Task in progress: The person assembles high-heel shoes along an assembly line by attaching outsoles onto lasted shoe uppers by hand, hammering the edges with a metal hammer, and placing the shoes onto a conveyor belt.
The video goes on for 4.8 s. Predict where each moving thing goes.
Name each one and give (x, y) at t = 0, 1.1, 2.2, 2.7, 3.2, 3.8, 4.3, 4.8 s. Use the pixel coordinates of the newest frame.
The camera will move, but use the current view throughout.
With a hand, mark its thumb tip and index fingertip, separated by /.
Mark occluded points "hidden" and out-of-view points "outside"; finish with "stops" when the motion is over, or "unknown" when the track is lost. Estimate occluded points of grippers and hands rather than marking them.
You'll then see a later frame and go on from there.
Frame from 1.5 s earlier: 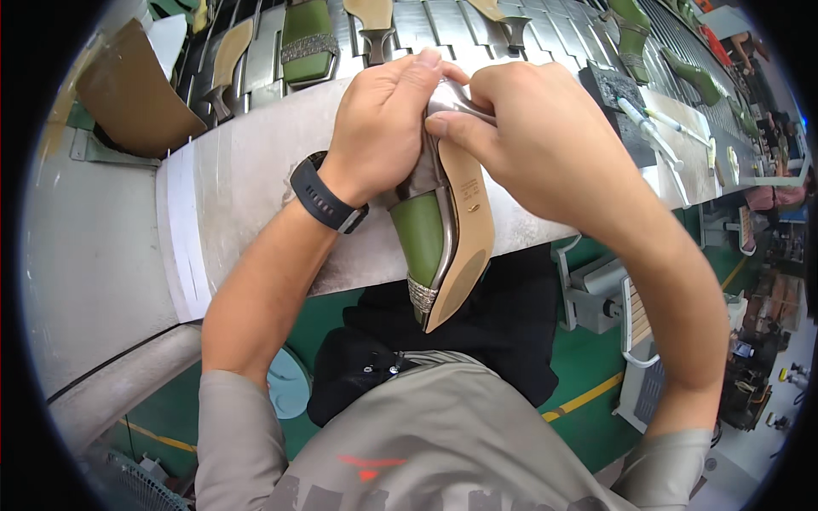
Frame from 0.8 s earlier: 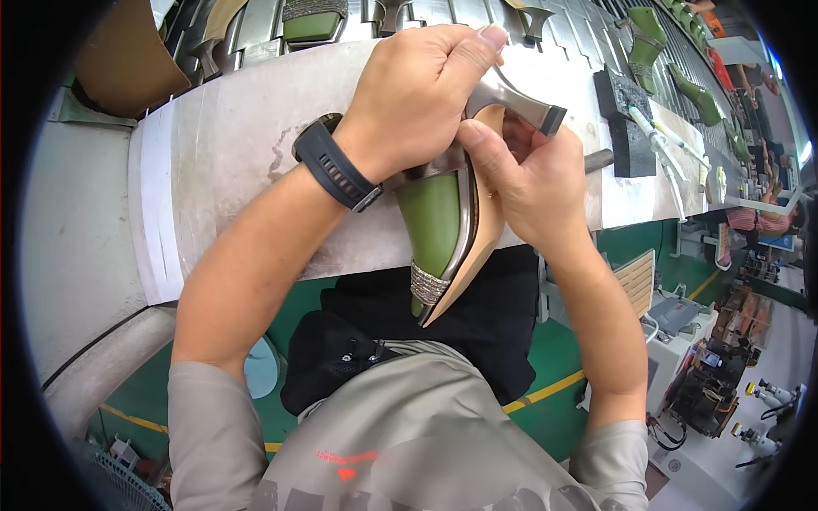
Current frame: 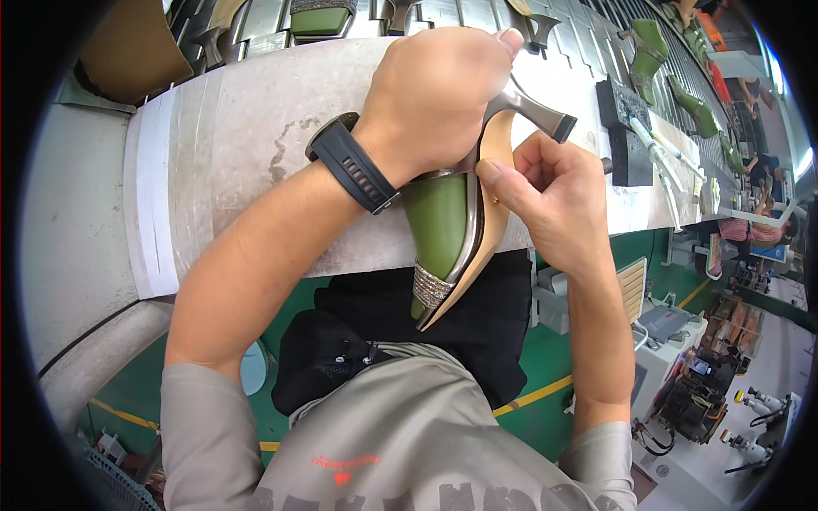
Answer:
green lasted high-heel shoe with tan outsole: (454, 189) (435, 131) (436, 189) (441, 200) (447, 194) (464, 159) (469, 148) (495, 148)
metal cobbler's hammer: (606, 165) (606, 165) (606, 165) (606, 165) (606, 165) (568, 180) (557, 205) (610, 182)
left hand: (520, 36)/(503, 64) (412, 117)/(373, 46) (433, 265)/(423, 174) (420, 262)/(445, 167) (423, 254)/(437, 173) (478, 188)/(465, 82) (488, 164)/(475, 97) (487, 176)/(532, 74)
right hand: (479, 167)/(510, 180) (462, 140)/(486, 91) (444, 226)/(456, 142) (443, 238)/(465, 146) (457, 241)/(461, 161) (593, 169)/(586, 129) (556, 195)/(548, 158) (585, 178)/(568, 150)

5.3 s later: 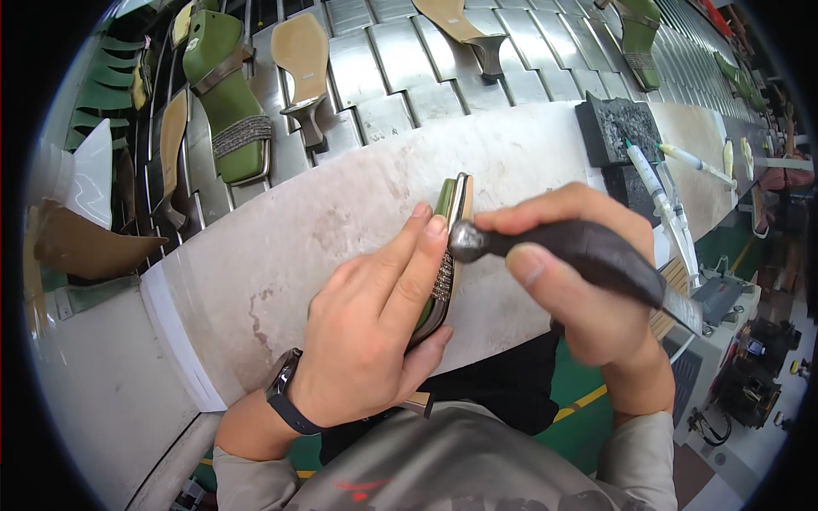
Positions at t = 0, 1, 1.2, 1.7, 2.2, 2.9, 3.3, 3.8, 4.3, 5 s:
green lasted high-heel shoe with tan outsole: (435, 294) (417, 310) (408, 310) (412, 307) (407, 319) (400, 323) (397, 316) (405, 276) (435, 471) (380, 432)
metal cobbler's hammer: (575, 253) (488, 414) (480, 421) (473, 434) (470, 421) (520, 452) (520, 454) (580, 295) outside outside
left hand: (425, 325)/(437, 208) (427, 339)/(420, 221) (405, 318)/(397, 241) (407, 317)/(399, 249) (392, 298)/(395, 245) (391, 296)/(394, 243) (381, 288)/(387, 238) (436, 286)/(393, 174) (514, 453)/(556, 489) (473, 452)/(429, 494)
right hand: (514, 249)/(500, 217) (437, 391)/(444, 366) (438, 399)/(442, 373) (427, 415)/(417, 390) (430, 395)/(433, 378) (459, 417)/(472, 391) (450, 425)/(461, 404) (545, 257)/(540, 239) outside/(649, 497) outside/(486, 508)

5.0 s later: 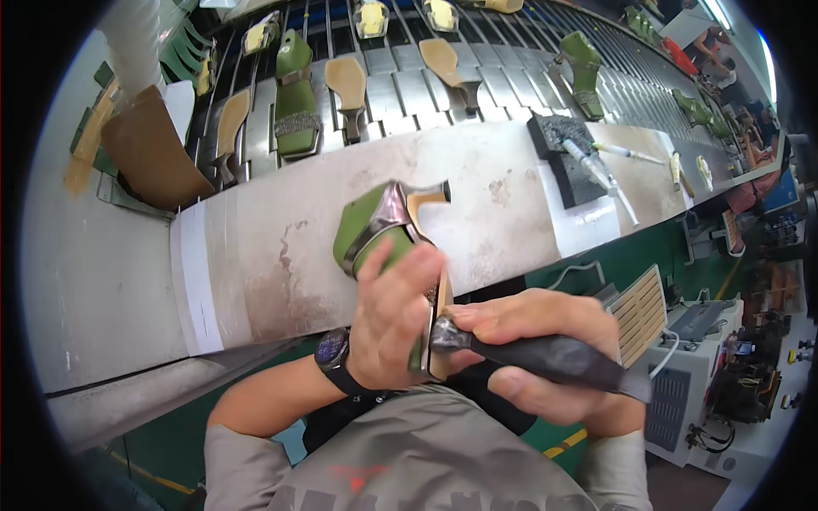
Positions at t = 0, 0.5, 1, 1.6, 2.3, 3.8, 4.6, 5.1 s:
green lasted high-heel shoe with tan outsole: (399, 255) (393, 260) (387, 255) (393, 254) (402, 262) (393, 250) (389, 251) (383, 251)
metal cobbler's hammer: (543, 358) (503, 327) (493, 366) (506, 310) (474, 218) (498, 207) (497, 281) (499, 276)
left hand: (470, 330)/(440, 278) (424, 312)/(414, 291) (420, 309)/(419, 295) (424, 318)/(422, 302) (436, 345)/(437, 325) (431, 316)/(426, 300) (421, 307)/(420, 292) (421, 312)/(413, 291)
right hand: (498, 369)/(491, 323) (489, 331)/(480, 304) (451, 365)/(443, 337) (473, 326)/(465, 291) (452, 238)/(444, 218) (487, 192)/(483, 185) (475, 286)/(465, 265) (464, 287)/(461, 279)

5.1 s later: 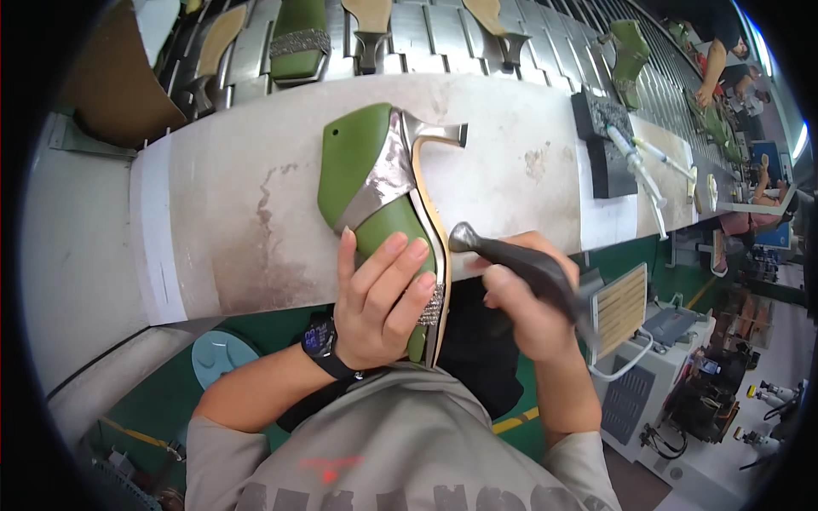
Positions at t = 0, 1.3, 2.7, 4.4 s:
green lasted high-heel shoe with tan outsole: (390, 217) (399, 226) (398, 222) (425, 207)
metal cobbler's hammer: (527, 268) (474, 245) (477, 251) (536, 161)
left hand: (426, 294)/(427, 275) (418, 118)/(418, 115) (416, 120)/(415, 117) (377, 287)/(375, 271)
right hand: (485, 275)/(479, 262) (465, 243)/(462, 182) (479, 237)/(468, 183) (535, 180)/(544, 169)

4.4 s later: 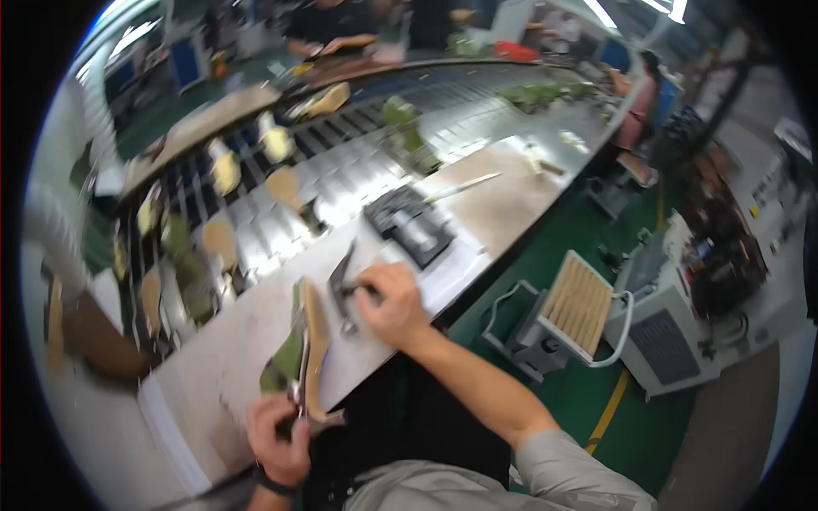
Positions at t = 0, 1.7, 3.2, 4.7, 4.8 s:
green lasted high-heel shoe with tan outsole: (298, 358) (327, 363) (362, 158) stops
metal cobbler's hammer: (345, 287) (362, 270) stops
tan outsole with heel: (291, 198) (291, 198) (291, 198) (321, 226) (321, 229)
right hand: (359, 297)/(359, 286) (340, 393)/(344, 397) (350, 312)/(352, 287) (308, 238)/(304, 235) (307, 248)/(303, 239)

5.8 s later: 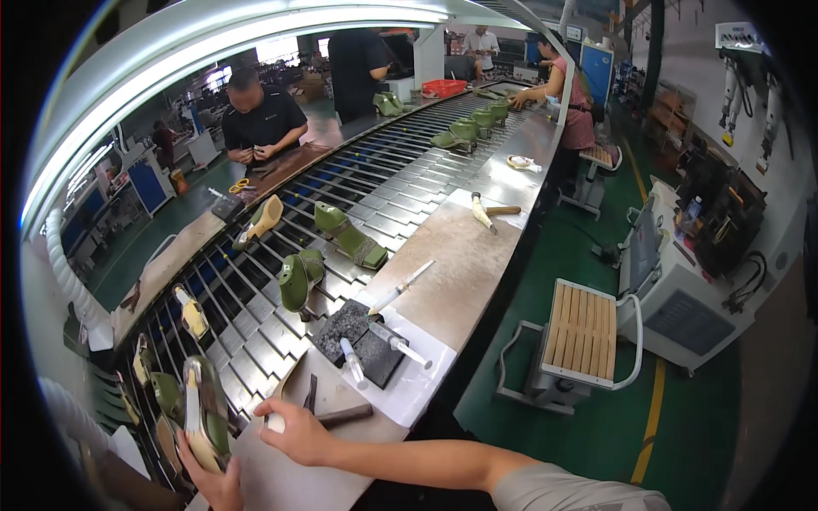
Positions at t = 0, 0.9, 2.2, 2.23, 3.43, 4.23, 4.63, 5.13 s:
tan outsole with heel: (281, 396) (289, 436) stops
green lasted shoe upper without outsole: (204, 415) outside outside outside outside outside stops
left hand: (227, 458)/(179, 426) outside outside outside outside outside outside outside
right hand: (259, 427)/(259, 409) (326, 500)/(294, 480) outside outside outside outside outside outside

